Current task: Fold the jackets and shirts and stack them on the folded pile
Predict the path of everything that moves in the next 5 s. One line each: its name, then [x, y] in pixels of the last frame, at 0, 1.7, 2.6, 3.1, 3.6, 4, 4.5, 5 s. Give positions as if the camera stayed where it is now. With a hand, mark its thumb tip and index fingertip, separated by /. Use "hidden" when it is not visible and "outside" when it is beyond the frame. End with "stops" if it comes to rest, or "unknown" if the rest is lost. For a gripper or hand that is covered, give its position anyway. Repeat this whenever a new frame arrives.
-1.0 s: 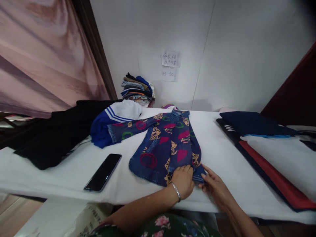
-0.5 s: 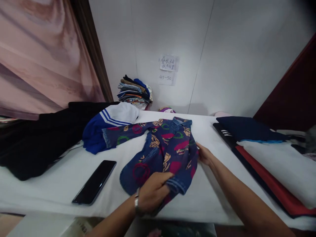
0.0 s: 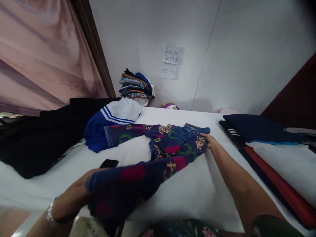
navy patterned denim shirt: [159, 158] [181, 146] [188, 156] [188, 154] [189, 154] [188, 155] [177, 150] [177, 150]
left hand: [105, 188]/[120, 177] [138, 136]/[135, 142] [139, 137]/[139, 138] [137, 140]/[133, 144] unknown
right hand: [199, 135]/[198, 134] [231, 167]/[235, 163] [210, 169]/[206, 160] [200, 170]/[199, 157] [198, 175]/[194, 164] [198, 174]/[194, 163] [190, 170]/[189, 156] [230, 182]/[225, 171]

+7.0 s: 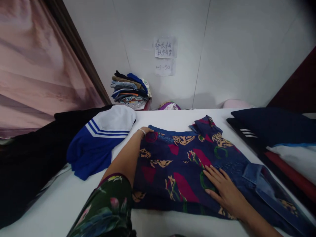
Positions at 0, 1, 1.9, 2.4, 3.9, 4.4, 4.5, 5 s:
navy patterned denim shirt: [195, 168] [185, 169] [187, 170] [189, 169] [189, 177] [191, 180] [188, 178] [185, 178]
right hand: [208, 191]/[202, 171] [213, 126]/[214, 122] [223, 126]/[223, 126] [235, 134]/[235, 127] [260, 187]/[255, 183] [238, 206]/[227, 207] [229, 207]/[212, 205] [216, 183]/[216, 187]

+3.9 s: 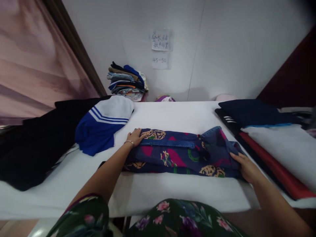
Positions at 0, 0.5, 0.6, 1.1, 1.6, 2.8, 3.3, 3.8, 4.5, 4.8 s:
left hand: [145, 134]/[143, 130] [176, 147]/[179, 139] [180, 159]/[185, 146] [165, 159]/[164, 145] [181, 164]/[177, 144] [159, 145]/[159, 147] [154, 138]/[151, 136] [146, 126]/[144, 128] [143, 133]/[141, 135] [142, 133]/[140, 133]
right hand: [229, 154]/[227, 152] [209, 159]/[202, 160] [204, 162]/[193, 161] [198, 150]/[197, 153] [195, 152]/[193, 153] [222, 147]/[219, 148] [220, 144]/[222, 150] [219, 143]/[222, 149] [215, 140]/[217, 144] [214, 139]/[217, 142]

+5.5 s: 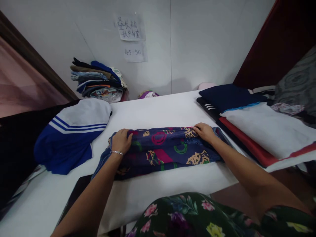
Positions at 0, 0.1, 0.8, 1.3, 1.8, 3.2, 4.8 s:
left hand: [132, 133]/[131, 130] [141, 132]/[141, 129] [155, 134]/[156, 134] [175, 142]/[177, 142] [175, 150]/[175, 149] [126, 141]/[121, 137] [113, 133]/[110, 139]
right hand: [193, 127]/[194, 129] [191, 128]/[190, 128] [190, 129]/[189, 129] [190, 133]/[186, 133] [193, 136]/[188, 137] [195, 141]/[196, 134] unknown

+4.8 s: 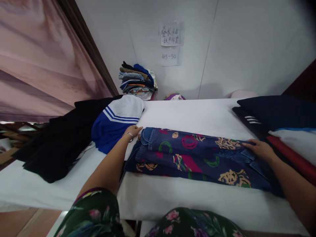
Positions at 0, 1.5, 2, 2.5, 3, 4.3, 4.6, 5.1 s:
navy patterned denim shirt: [193, 155] [198, 155] [198, 155] [198, 155] [201, 159] [196, 156] [198, 155] [197, 158]
left hand: [144, 127]/[140, 132] [169, 139]/[167, 130] [165, 139]/[161, 131] [152, 139]/[143, 133] [146, 134]/[143, 139] [149, 144]/[152, 143] [149, 141]/[151, 142] [146, 149]/[149, 150]

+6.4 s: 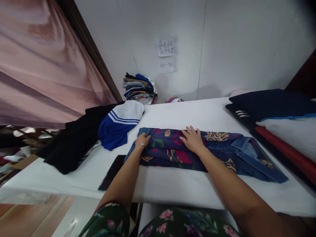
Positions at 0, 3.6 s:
navy patterned denim shirt: [190, 149] [209, 151]
left hand: [150, 135]/[148, 138] [206, 146]/[203, 137]

